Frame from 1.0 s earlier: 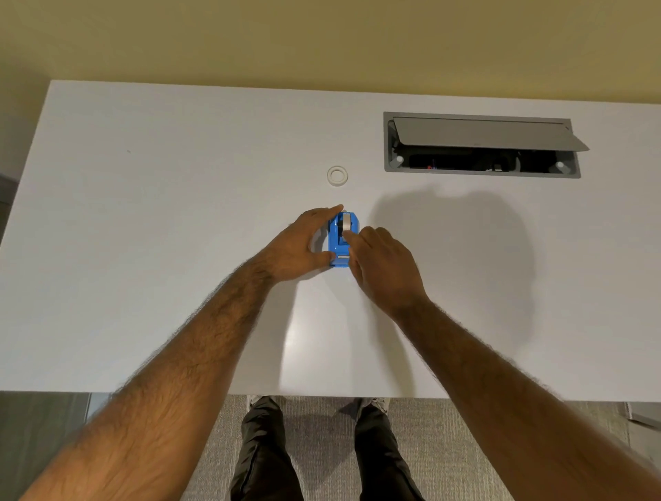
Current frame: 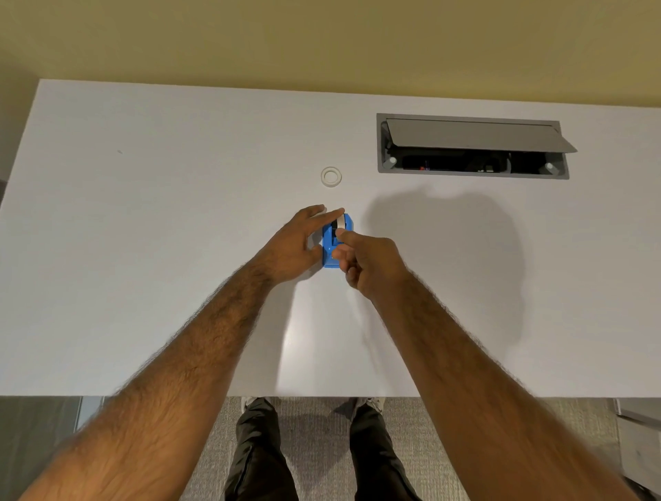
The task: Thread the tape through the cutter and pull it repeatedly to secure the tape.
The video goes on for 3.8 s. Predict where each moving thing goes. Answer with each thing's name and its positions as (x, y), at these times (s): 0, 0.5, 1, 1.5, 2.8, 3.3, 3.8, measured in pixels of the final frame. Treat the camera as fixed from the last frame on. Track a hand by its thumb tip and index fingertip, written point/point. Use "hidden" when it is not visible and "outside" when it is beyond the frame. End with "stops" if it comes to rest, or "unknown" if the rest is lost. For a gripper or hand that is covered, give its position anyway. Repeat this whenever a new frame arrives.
left hand: (316, 251)/(336, 212) (313, 250)/(335, 211) (328, 258)/(332, 212) (344, 269)/(334, 222) stops
right hand: (338, 231)/(338, 245) (337, 230)/(338, 243) (338, 240)/(335, 245) (340, 248)/(333, 249) (342, 268)/(335, 269) (340, 267)/(333, 271) (344, 264)/(341, 273)

